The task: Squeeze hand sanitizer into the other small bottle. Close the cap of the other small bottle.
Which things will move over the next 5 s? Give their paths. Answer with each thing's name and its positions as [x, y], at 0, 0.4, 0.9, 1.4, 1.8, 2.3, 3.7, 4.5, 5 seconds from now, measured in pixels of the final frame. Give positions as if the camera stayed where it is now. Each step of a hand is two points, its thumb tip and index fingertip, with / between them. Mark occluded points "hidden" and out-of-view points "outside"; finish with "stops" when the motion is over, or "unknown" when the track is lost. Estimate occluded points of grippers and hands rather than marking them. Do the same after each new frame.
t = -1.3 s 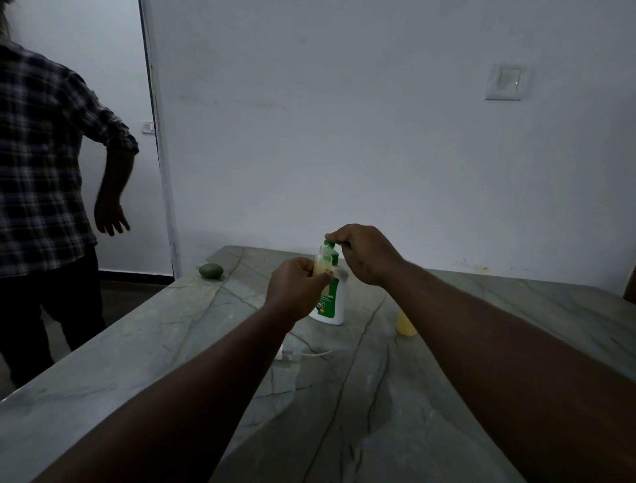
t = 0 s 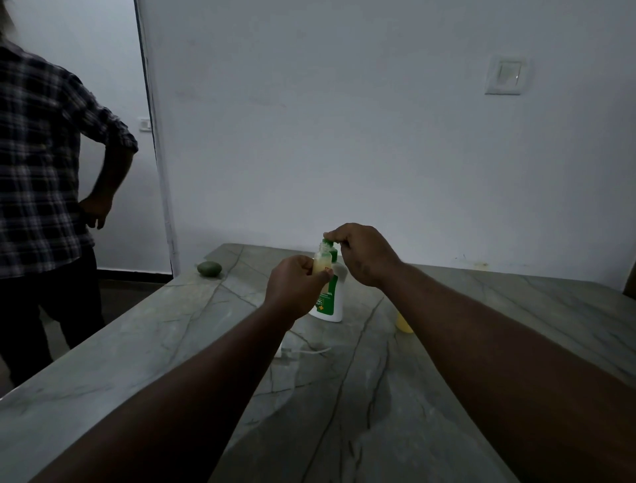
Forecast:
small clear plastic bottle: [322, 270] [320, 269] [321, 270] [321, 270] [319, 271] [314, 278] [399, 319] stops
white spray cap with dip tube: [282, 353] [282, 353] [282, 353] [282, 353] [282, 353] [282, 353] [447, 214] [409, 273] [408, 280]
left hand: [328, 269]/[322, 273] [328, 268]/[320, 273] [327, 269]/[321, 275] [329, 269]/[322, 276] [327, 270]/[320, 275] [323, 281]/[315, 282] [413, 330]/[394, 325] [412, 324]/[393, 312] [414, 330]/[388, 312]
right hand: [348, 244]/[330, 235] [347, 241]/[330, 233] [346, 244]/[330, 236] [346, 246]/[329, 238] [350, 242]/[330, 234] [347, 245]/[333, 231] [438, 224]/[447, 205] [407, 282]/[409, 261] [400, 292]/[398, 246]

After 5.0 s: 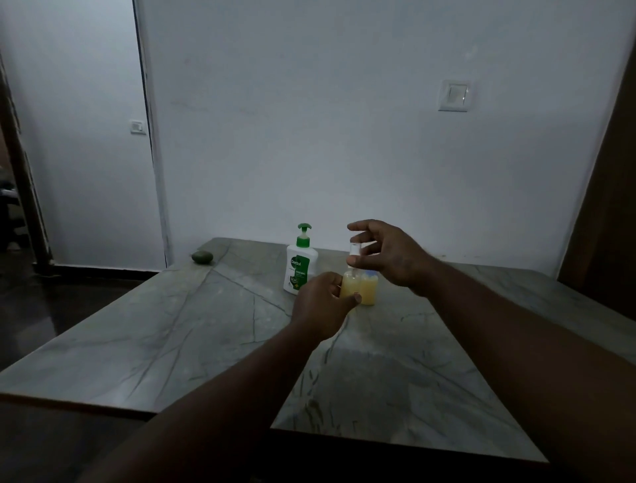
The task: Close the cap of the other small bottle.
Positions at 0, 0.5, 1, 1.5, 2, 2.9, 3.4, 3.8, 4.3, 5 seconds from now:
small clear plastic bottle: [350, 288] [353, 288] [352, 289] [351, 289] [355, 290] [367, 293] [370, 296] [373, 297] [377, 299] [382, 300]
white spray cap with dip tube: [355, 254] [357, 255] [356, 256] [356, 259] [360, 260] [369, 262] [374, 265] [377, 266] [382, 268] [387, 270]
left hand: [359, 292]/[343, 281] [361, 292]/[346, 282] [361, 292]/[347, 283] [361, 295]/[348, 289] [365, 295]/[350, 289] [378, 297]/[363, 289] [380, 302]/[368, 293] [383, 303]/[373, 293] [388, 304]/[376, 295] [392, 305]/[380, 290]
right hand: [348, 262]/[348, 229] [349, 263]/[350, 249] [346, 273]/[351, 238] [354, 269]/[360, 236] [353, 270]/[365, 240] [368, 271]/[371, 248] [364, 276]/[374, 252] [375, 279]/[376, 253] [378, 277]/[382, 252] [373, 277]/[379, 251]

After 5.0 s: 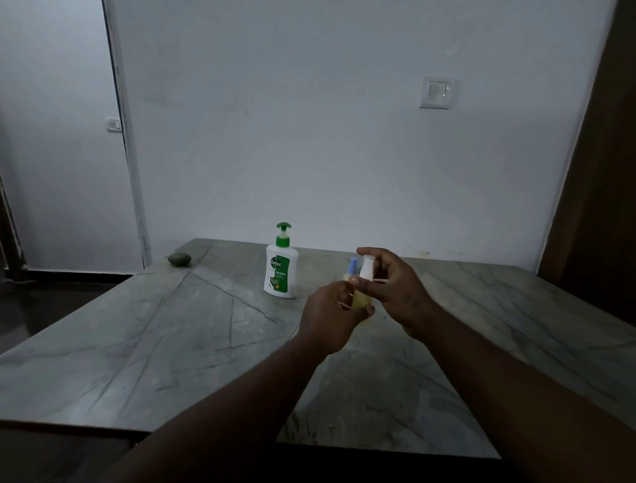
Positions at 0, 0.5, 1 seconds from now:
small clear plastic bottle: [362, 300] [369, 298] [392, 298]
white spray cap with dip tube: [367, 269] [371, 271] [397, 272]
left hand: [372, 305]/[360, 290] [385, 311]/[368, 300] [354, 310]/[346, 294]
right hand: [352, 277]/[358, 250] [363, 302]/[366, 285] [386, 295]/[394, 287]

